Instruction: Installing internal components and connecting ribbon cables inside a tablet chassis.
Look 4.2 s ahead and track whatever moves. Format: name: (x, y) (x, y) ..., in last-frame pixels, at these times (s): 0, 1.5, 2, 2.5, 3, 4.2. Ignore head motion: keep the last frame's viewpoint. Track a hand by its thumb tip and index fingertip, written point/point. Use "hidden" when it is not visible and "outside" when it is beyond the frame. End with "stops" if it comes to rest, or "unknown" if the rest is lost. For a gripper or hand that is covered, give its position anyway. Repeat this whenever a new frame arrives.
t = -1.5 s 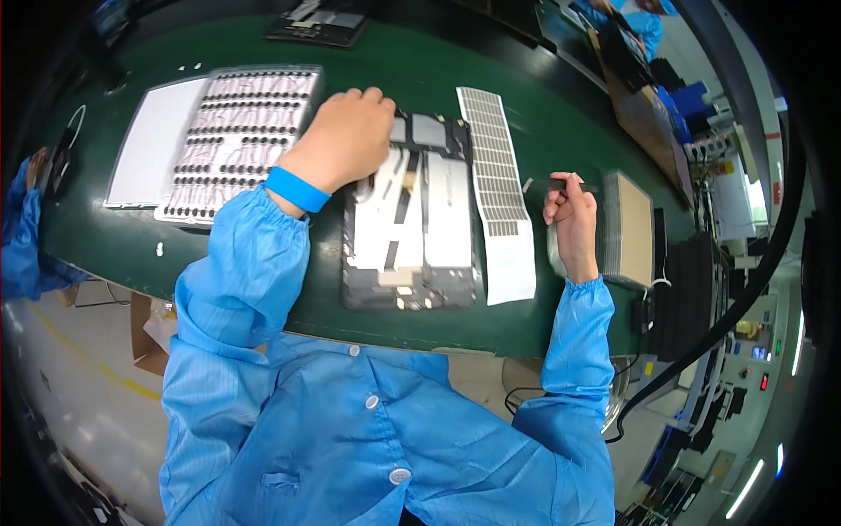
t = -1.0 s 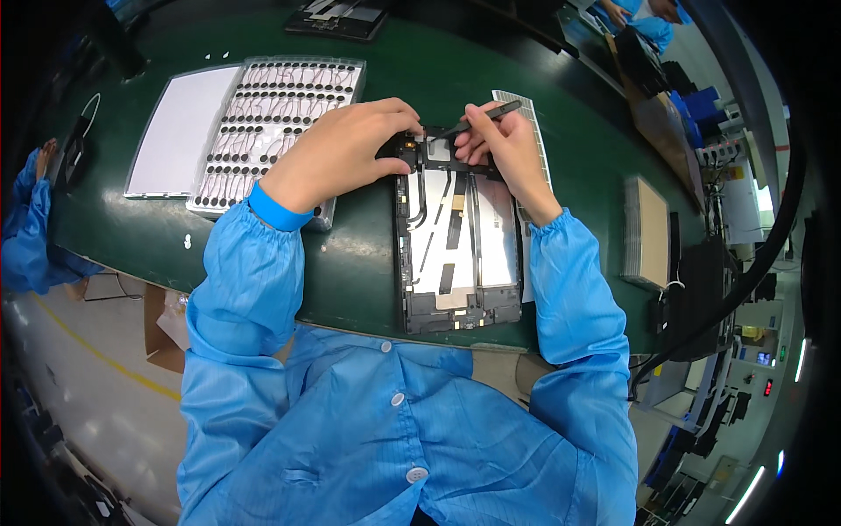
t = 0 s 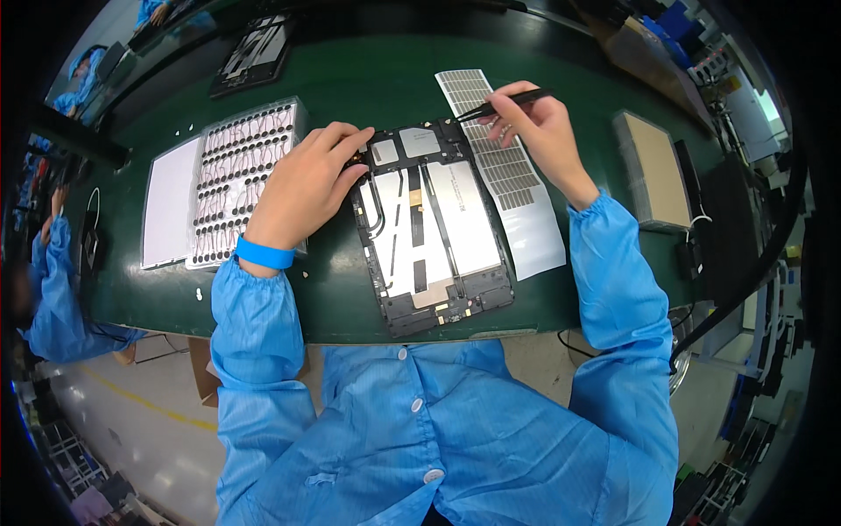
black tweezers: (502, 104) (423, 105) (467, 76) (557, 160) (557, 167) (463, 108)
left hand: (361, 168)/(371, 134) (364, 175)/(369, 151) (367, 175)/(381, 159) (501, 236)/(514, 216) (502, 236)/(516, 218) (419, 172)/(429, 149)
right hand: (484, 102)/(477, 100) (402, 109)/(405, 116) (455, 76)/(448, 79) (552, 156)/(547, 157) (550, 162)/(546, 165) (448, 108)/(447, 115)

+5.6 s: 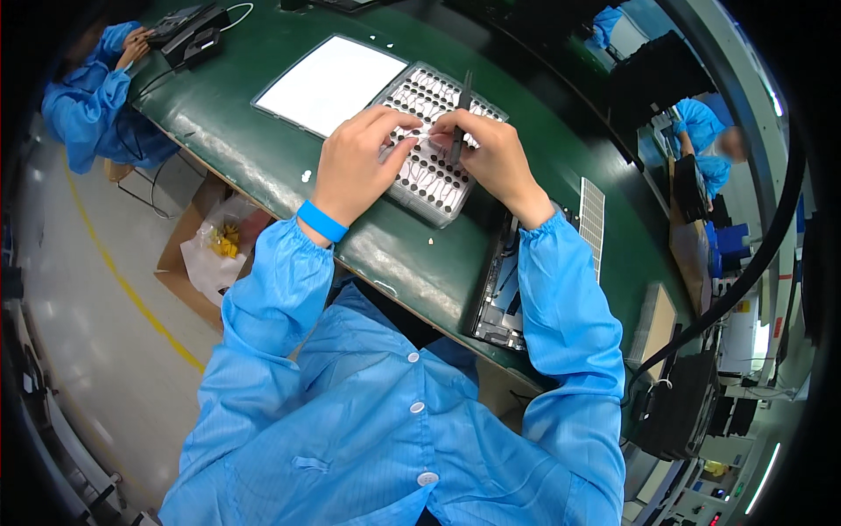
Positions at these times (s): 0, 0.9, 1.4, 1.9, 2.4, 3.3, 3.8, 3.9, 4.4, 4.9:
black tweezers: (461, 118) (480, 121) (467, 124) (494, 125) (612, 217) (607, 243) (587, 232) (587, 234) (583, 234) (578, 221)
small coin motor with wires: (426, 134) (436, 128) (432, 140) (456, 130) (595, 205) (581, 225) (564, 230) (564, 230) (561, 234) hidden
left hand: (413, 140)/(417, 128) (431, 135)/(425, 123) (426, 144)/(421, 137) (423, 152)/(425, 140) (583, 204)/(589, 197) (573, 224)/(578, 219) (566, 236)/(560, 227) (561, 237)/(555, 229) stops
right hand: (447, 141)/(441, 127) (444, 124)/(458, 109) (438, 130)/(448, 115) (465, 125)/(475, 113) (601, 212)/(596, 198) (585, 230)/(594, 223) (566, 229)/(579, 219) (565, 229)/(577, 219) (563, 235)/(575, 220) (555, 232)/(566, 214)

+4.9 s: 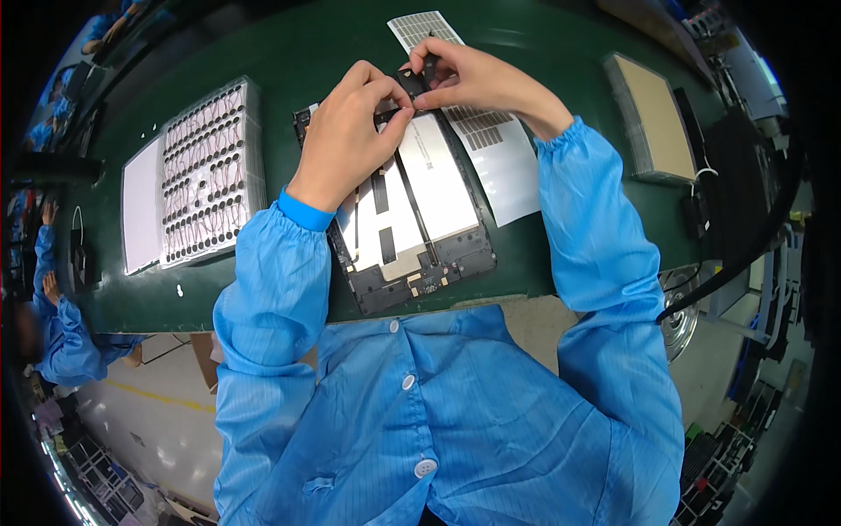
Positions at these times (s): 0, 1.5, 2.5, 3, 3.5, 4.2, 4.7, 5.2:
open tablet chassis: (399, 192) (285, 12) (218, 28) stops
black tweezers: (430, 64) hidden hidden hidden hidden hidden hidden (648, 216)
stack of black tablet chassis: hidden hidden hidden hidden hidden hidden (422, 270) (412, 365)
left hand: (407, 111)/(399, 106) (398, 158)/(411, 151) (426, 187)/(439, 185) (428, 190)/(442, 185) (431, 187)/(444, 187) (421, 174)/(436, 172) (372, 178)/(432, 172) (318, 264)/(354, 241)
right hand: (412, 101)/(411, 71) outside unknown

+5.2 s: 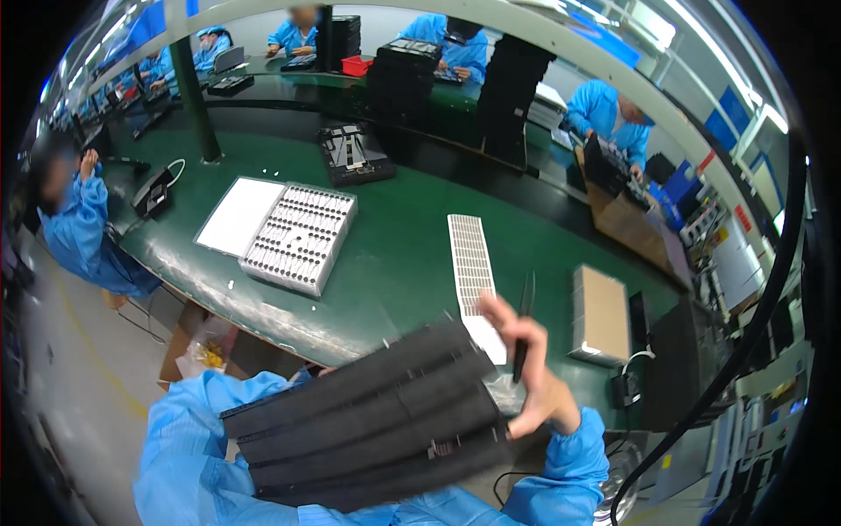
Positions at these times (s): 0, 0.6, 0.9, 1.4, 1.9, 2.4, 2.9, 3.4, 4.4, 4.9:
black tweezers: (523, 329) (504, 284) (519, 278) (526, 274) (520, 294) (527, 288) (487, 244) (442, 198) (516, 300) (518, 304)
stack of black tablet chassis: (368, 418) (368, 275) (381, 276) (410, 293) stops
left hand: (337, 333)/(364, 333) (343, 253)/(350, 265) (367, 259)/(369, 231) (459, 339)/(467, 320) (460, 331)/(473, 317) (469, 331)/(478, 318) (387, 226)/(398, 197) (394, 230)/(396, 198) (481, 281)/(475, 279) (478, 299)/(468, 300)
right hand: (490, 434)/(502, 320) (493, 287)/(496, 268) (511, 273)/(505, 268) (515, 266)/(508, 267) (504, 292)/(497, 296) (519, 282)/(508, 288) (524, 229)/(503, 232) (437, 186)/(438, 202) (512, 293)/(508, 295) (508, 299)/(505, 307)

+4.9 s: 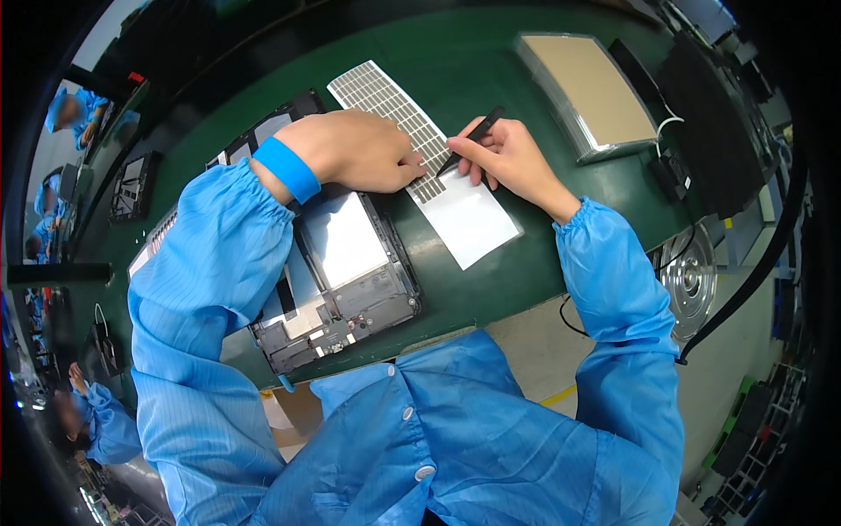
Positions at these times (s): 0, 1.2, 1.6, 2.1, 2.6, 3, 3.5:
black tweezers: (469, 142) (330, 64) (331, 63) (367, 22) (178, 268) (179, 270) (165, 245)
left hand: (412, 169)/(405, 174) (274, 144)/(276, 125) (278, 144)/(290, 124) (311, 147)/(313, 118) (238, 328)/(239, 322) (241, 322)/(241, 317) (172, 317)/(175, 306)
right hand: (453, 143)/(457, 152) (307, 58)/(323, 80) (310, 59)/(326, 83) (336, 25)/(334, 30) (185, 269)/(174, 277) (196, 265)/(186, 281) (176, 262)/(162, 258)

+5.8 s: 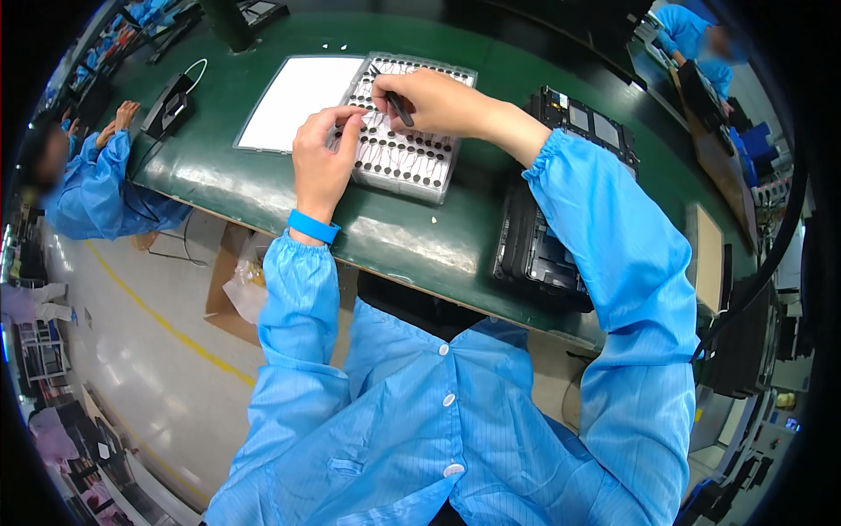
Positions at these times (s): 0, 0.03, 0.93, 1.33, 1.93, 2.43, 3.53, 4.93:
black tweezers: (393, 100) (393, 99) (407, 86) (412, 64) (425, 51) (416, 61) (430, 51) (705, 150)
small coin motor with wires: hidden hidden (393, 109) (383, 92) (379, 78) (377, 91) (402, 89) (667, 187)
left hand: (355, 116)/(358, 109) (355, 117)/(358, 110) (391, 118)/(385, 106) (379, 109)/(372, 99) (374, 86)/(366, 80) (374, 99)/(366, 91) (389, 99)/(385, 91) (643, 188)/(651, 173)
right hand: (393, 123)/(386, 105) (394, 122)/(386, 105) (396, 112)/(396, 91) (385, 87)/(391, 65) (382, 70)/(398, 53) (379, 75)/(388, 59) (401, 68)/(414, 54) (717, 193)/(717, 169)

